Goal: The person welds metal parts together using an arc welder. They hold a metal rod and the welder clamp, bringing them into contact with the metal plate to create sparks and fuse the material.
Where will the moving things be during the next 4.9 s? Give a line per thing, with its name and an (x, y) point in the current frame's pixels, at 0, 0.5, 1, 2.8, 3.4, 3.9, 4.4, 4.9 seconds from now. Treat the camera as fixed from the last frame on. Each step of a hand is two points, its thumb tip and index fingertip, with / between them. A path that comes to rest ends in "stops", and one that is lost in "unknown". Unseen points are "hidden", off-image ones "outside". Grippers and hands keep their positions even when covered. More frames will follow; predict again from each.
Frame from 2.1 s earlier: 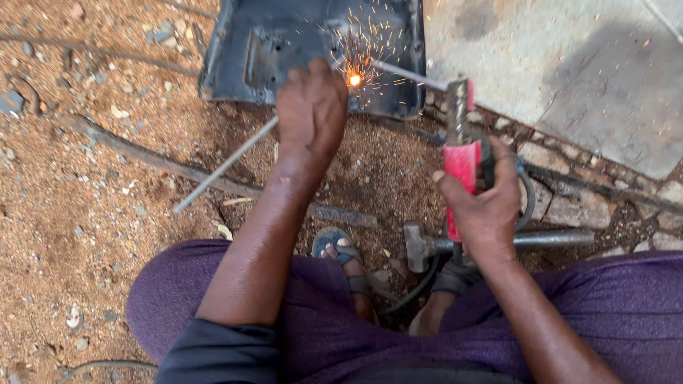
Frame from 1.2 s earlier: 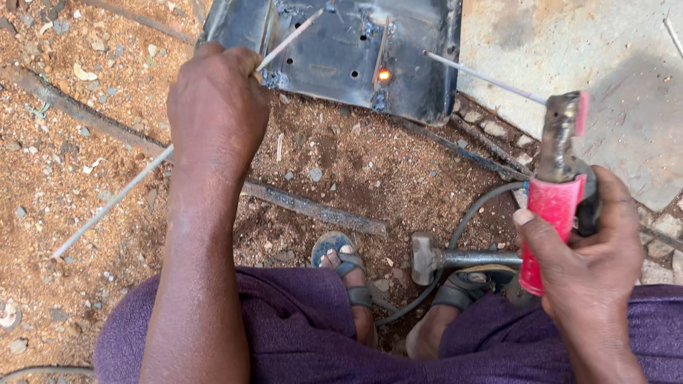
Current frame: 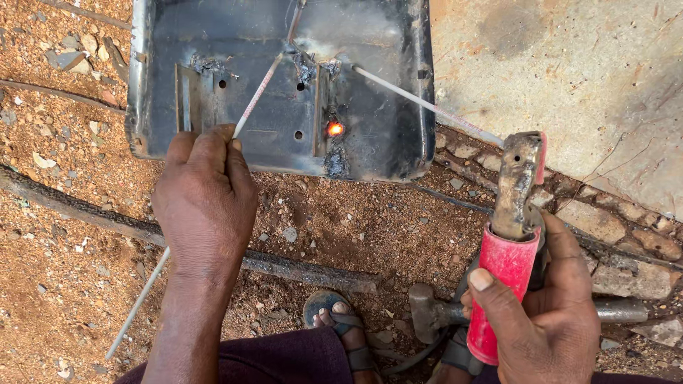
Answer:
red welding electrode holder: (510, 243) (482, 253) (519, 252) hidden (367, 247) (357, 219) (345, 227) (374, 236)
long thin metal filler rod: (201, 197) (199, 194) (195, 130) (199, 244) (199, 244) (199, 244) (199, 244) (239, 206)
left hand: (232, 143)/(226, 134) (221, 146)/(216, 136) (192, 141)/(190, 146) (113, 103)/(131, 116) (128, 127)/(139, 122) (99, 138)/(106, 133) (72, 165)/(82, 154) (242, 187)/(239, 194)
right hand: (483, 272)/(541, 220) (460, 279)/(523, 221) (494, 289)/(535, 236) unknown

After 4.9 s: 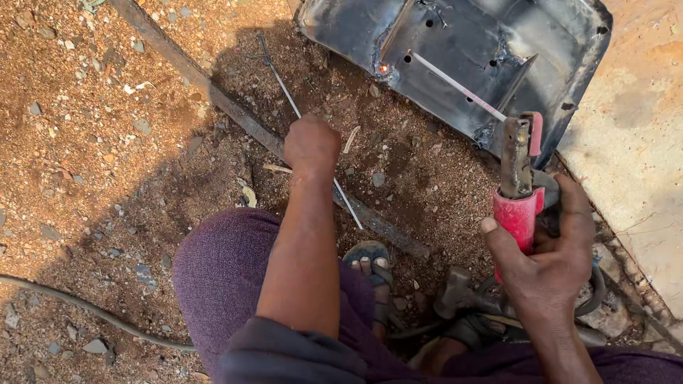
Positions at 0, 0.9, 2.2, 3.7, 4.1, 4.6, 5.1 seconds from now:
red welding electrode holder: (516, 203) (536, 204) (496, 195) (470, 179) (465, 175) (463, 172) (460, 171)
long thin metal filler rod: (313, 141) (150, 66) (197, 97) (221, 71) (224, 66) stops
left hand: (329, 126)/(316, 130) (144, 64)/(158, 57) (227, 81)/(249, 85) (273, 64)/(281, 73) (276, 69)/(279, 75) (288, 57)/(292, 71) (284, 63)/(285, 69)
right hand: (491, 221)/(558, 175) (511, 225)/(584, 179) (473, 218)/(536, 171) (453, 204)/(506, 160) (446, 198)/(503, 155) (445, 198)/(500, 152) (446, 194)/(499, 150)

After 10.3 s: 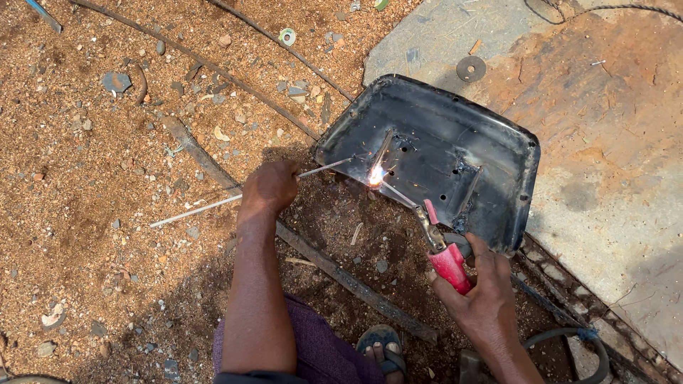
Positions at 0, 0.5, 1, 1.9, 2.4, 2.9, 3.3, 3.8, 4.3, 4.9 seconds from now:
red welding electrode holder: (443, 252) (443, 255) (442, 256) outside (546, 251) (453, 187) (452, 187) (455, 183) (468, 190) (453, 185)
long thin metal filler rod: (256, 191) (257, 191) (256, 193) (288, 147) (293, 147) (296, 142) (295, 165) (283, 161) (289, 172) (292, 170)
left hand: (290, 181)/(297, 182) (293, 183)/(299, 178) (292, 180)/(296, 174) (295, 151)/(295, 160) (303, 147)/(299, 159) (301, 140)/(298, 144) (320, 137)/(318, 145) (319, 126)/(318, 128) (338, 141)/(337, 137) (341, 142)/(336, 142)
right hand: (434, 276)/(472, 232) (434, 280)/(473, 232) (434, 282)/(473, 237) outside (529, 269)/(578, 236) (444, 214)/(488, 174) (440, 213)/(485, 172) (443, 208)/(488, 171) (451, 209)/(499, 175) (439, 208)/(484, 172)

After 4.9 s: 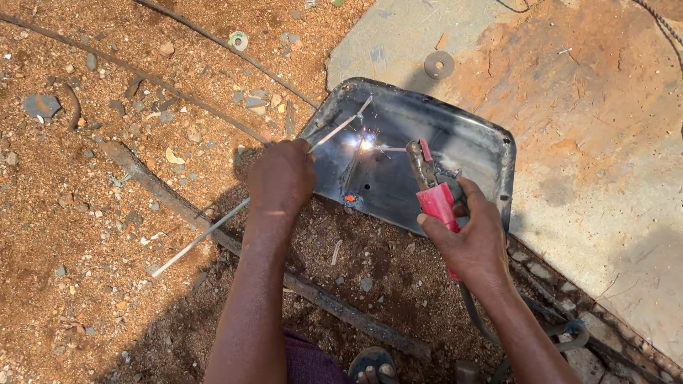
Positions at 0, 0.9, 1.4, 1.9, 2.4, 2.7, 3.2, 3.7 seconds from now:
red welding electrode holder: (433, 194) (441, 193) (437, 194) (433, 191) (430, 194) (434, 192) (433, 193) (656, 343)
long thin metal filler rod: (258, 193) (262, 189) (263, 188) (264, 187) (263, 188) (262, 187) (260, 184) (281, 158)
left hand: (310, 157)/(304, 156) (312, 155)/(314, 155) (316, 159)/(312, 158) (313, 154)/(314, 159) (318, 155)/(314, 157) (315, 158)/(312, 163) (306, 150)/(303, 152) (286, 156)/(284, 166)
right hand: (422, 221)/(464, 177) (427, 219)/(471, 178) (425, 220)/(466, 178) (421, 217)/(464, 176) (418, 220)/(461, 177) (422, 221)/(465, 180) (421, 218)/(465, 176) (641, 322)/(643, 329)

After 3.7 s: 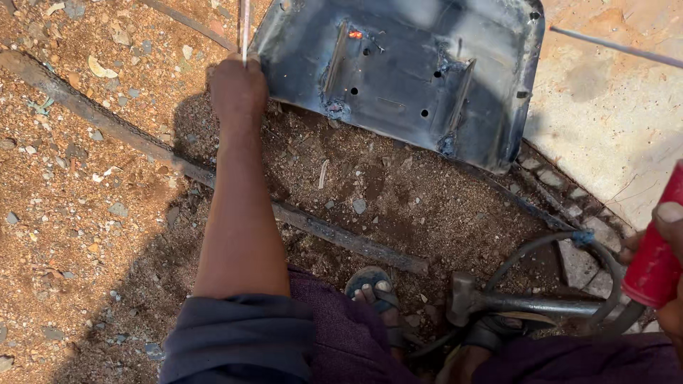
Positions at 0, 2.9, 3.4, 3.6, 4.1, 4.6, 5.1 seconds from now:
red welding electrode holder: (660, 240) hidden hidden hidden (619, 190) (630, 268) (622, 255)
long thin metal filler rod: (244, 59) (338, 224) (330, 231) (331, 232) (235, 220) (201, 146) (227, 188)
dark metal seat pan: (397, 66) (383, 120) (386, 129) (387, 131) (384, 151) (374, 144) (368, 142)
left hand: (250, 56)/(250, 69) (358, 226)/(346, 225) (344, 223)/(348, 228) (347, 224)/(344, 229) (261, 225)/(248, 221) (215, 147)/(216, 148) (241, 151)/(243, 161)

